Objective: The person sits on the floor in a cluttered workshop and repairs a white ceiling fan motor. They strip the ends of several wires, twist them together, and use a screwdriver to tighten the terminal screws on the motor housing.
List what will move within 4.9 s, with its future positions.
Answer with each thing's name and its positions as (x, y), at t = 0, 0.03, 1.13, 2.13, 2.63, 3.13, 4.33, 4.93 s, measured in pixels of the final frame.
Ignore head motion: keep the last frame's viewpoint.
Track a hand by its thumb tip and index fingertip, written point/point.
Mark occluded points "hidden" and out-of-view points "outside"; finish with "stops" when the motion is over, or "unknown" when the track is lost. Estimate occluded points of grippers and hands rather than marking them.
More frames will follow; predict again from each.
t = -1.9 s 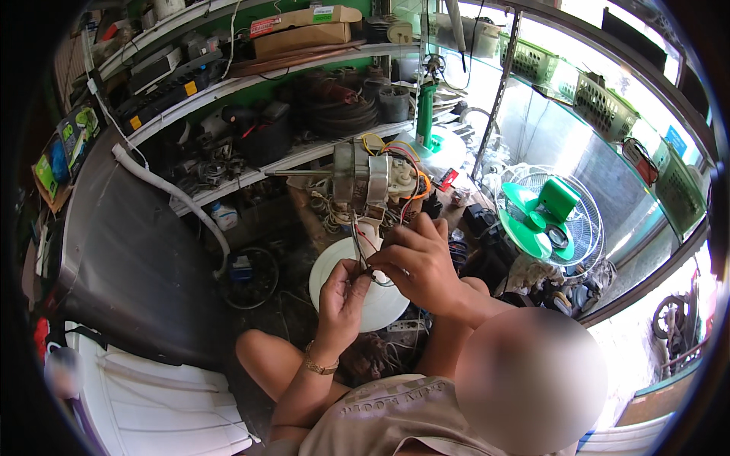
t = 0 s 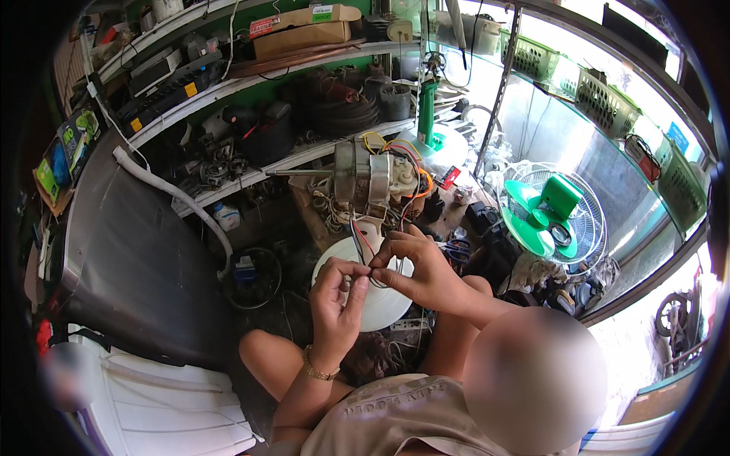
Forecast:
left hand: (364, 277)/(365, 275) (365, 277)/(364, 274) (356, 280)/(355, 268) (351, 279)/(348, 278) (344, 296)/(343, 281) (345, 278)/(339, 277) (357, 287)/(353, 274) (358, 272)/(362, 265)
right hand: (376, 276)/(379, 269) (376, 276)/(379, 269) (374, 289)/(365, 276) (362, 285)/(369, 272) (352, 284)/(360, 274) (356, 279)/(364, 276) (368, 277)/(370, 269) (367, 274)/(373, 270)

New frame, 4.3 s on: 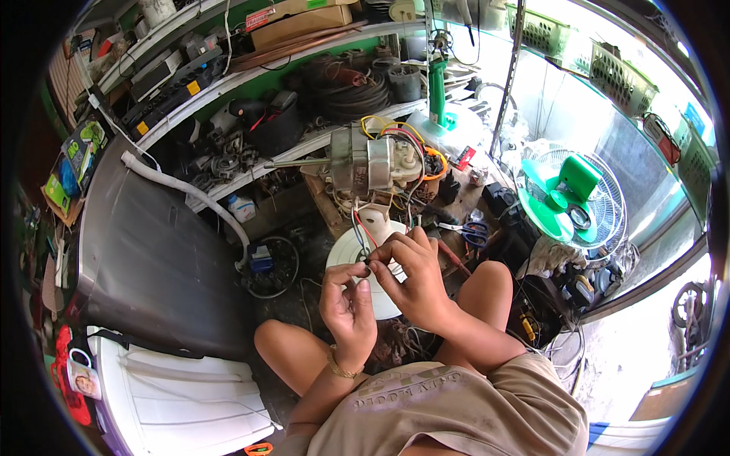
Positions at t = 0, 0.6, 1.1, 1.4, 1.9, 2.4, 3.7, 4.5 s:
white fan stand with exposed motor and wires: (372, 210) (367, 210) (374, 206) (380, 207) (382, 210) (414, 203) (384, 213) (376, 200)
left hand: (363, 277)/(359, 264) (364, 261)/(369, 254) (371, 262)/(367, 266) (350, 261)/(350, 265) (358, 266)/(357, 261) (381, 266)/(363, 257) (307, 370)/(304, 371) (294, 338)/(293, 345)
right hand: (375, 266)/(377, 258) (374, 264)/(379, 260) (389, 260)/(390, 254) (410, 248)/(410, 241) (413, 227)/(416, 206) (442, 269)/(428, 267) (406, 244)/(398, 205) (394, 215)/(393, 199)

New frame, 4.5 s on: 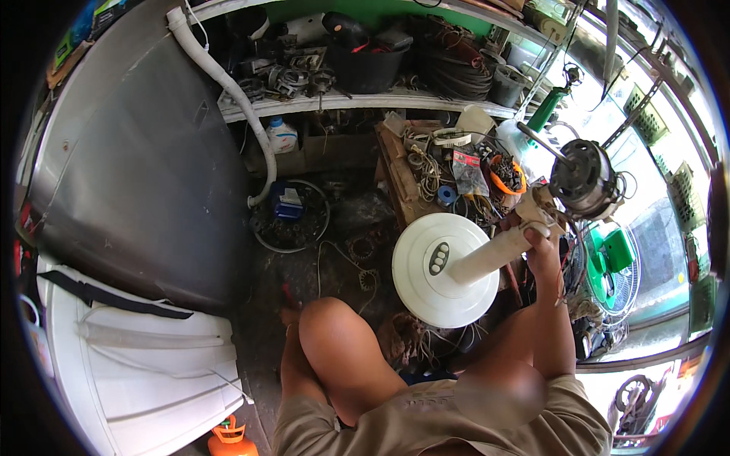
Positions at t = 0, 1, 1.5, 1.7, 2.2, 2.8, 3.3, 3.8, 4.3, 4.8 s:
white fan stand with exposed motor and wires: (536, 214) (453, 232) (393, 279) (393, 272) (390, 275) (400, 277) stops
red-handled soldering iron: (289, 296) hidden (49, 340) (80, 375) (314, 294) (391, 203) (476, 175) (503, 200) (520, 202) (505, 213)
right hand: (530, 232)/(518, 210) (382, 215)/(399, 185) (356, 268)/(365, 247) (353, 270)/(361, 248) (350, 277)/(356, 254) (438, 327)/(435, 323) (485, 229)/(478, 209) (521, 223)/(508, 223) (536, 219)/(530, 210) (525, 229)/(519, 217)

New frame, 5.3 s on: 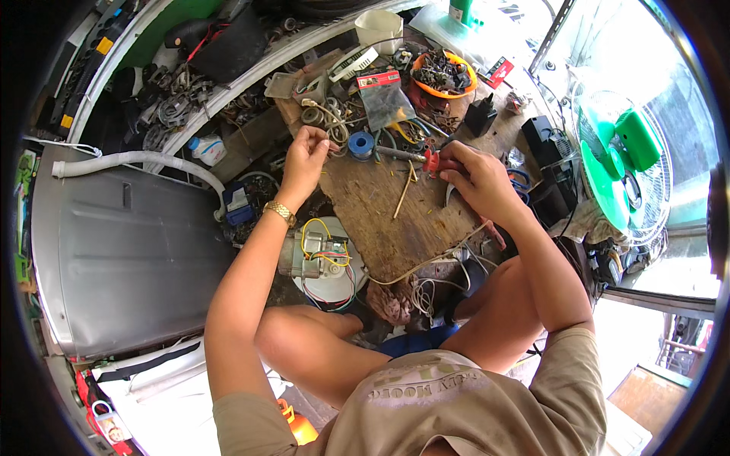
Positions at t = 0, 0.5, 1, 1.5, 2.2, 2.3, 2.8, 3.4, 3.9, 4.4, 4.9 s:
red-handled soldering iron: (431, 161) (441, 161) (387, 173) (408, 163) (398, 211) (397, 213) (396, 212) (390, 190) (395, 185) (399, 211) (395, 212)
thin solder wire: (334, 145) (333, 175) (352, 190) (326, 217) (325, 192) (324, 193) (324, 193) (350, 215) (317, 191) (325, 191) (325, 192)
left hand: (327, 140)/(327, 142) (327, 187)/(326, 188) (344, 191)/(342, 188) (326, 222)/(323, 219) (330, 238)/(327, 233) (330, 238)/(327, 234) (329, 239)/(326, 233) (345, 218)/(339, 215) (322, 231)/(318, 227) (328, 237)/(327, 234) (329, 238)/(328, 233)
right hand: (446, 176)/(445, 156) (416, 185)/(420, 187) (365, 199)/(374, 207) (409, 184)/(415, 171) (416, 217)/(405, 205) (415, 217)/(403, 207) (416, 218)/(401, 207) (366, 215)/(374, 221) (401, 202)/(409, 181) (417, 217)/(406, 204) (413, 218)/(403, 206)

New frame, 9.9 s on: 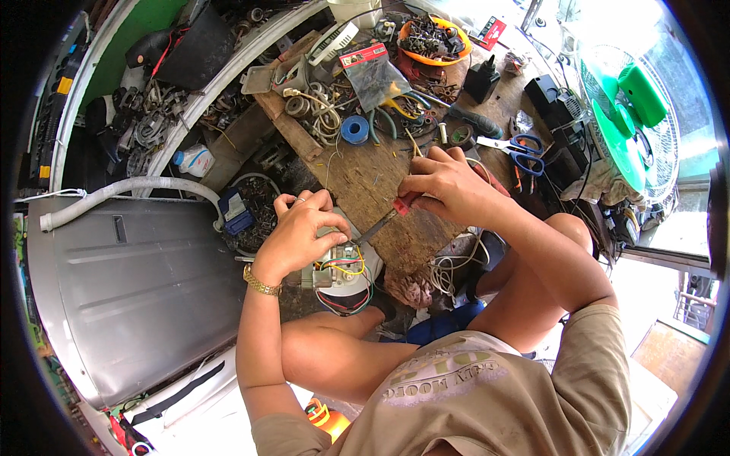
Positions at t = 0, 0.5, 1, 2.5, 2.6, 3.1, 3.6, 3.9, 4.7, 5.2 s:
red-handled soldering iron: (401, 205) (403, 204) (403, 204) (405, 204) (405, 204) (405, 205) (413, 175) (417, 158) (400, 208) (396, 211)
thin solder wire: (326, 186) (327, 186) (327, 186) (328, 186) (328, 186) (328, 185) (310, 186) (316, 190) stops
left hand: (342, 245)/(343, 238) (343, 243)/(344, 238) (344, 243)/(344, 237) (345, 244)/(345, 238) (345, 244)/(345, 238) (344, 239)/(341, 233) (319, 218)/(312, 217) (324, 230)/(319, 226) (326, 240)/(326, 237) (327, 241)/(323, 236)
right hand: (419, 209)/(407, 196) (421, 207)/(410, 196) (420, 208)/(408, 196) (422, 207)/(412, 196) (423, 207)/(411, 195) (422, 207)/(410, 195) (433, 183)/(427, 171) (441, 172)/(433, 153) (428, 207)/(412, 196) (422, 211)/(407, 198)

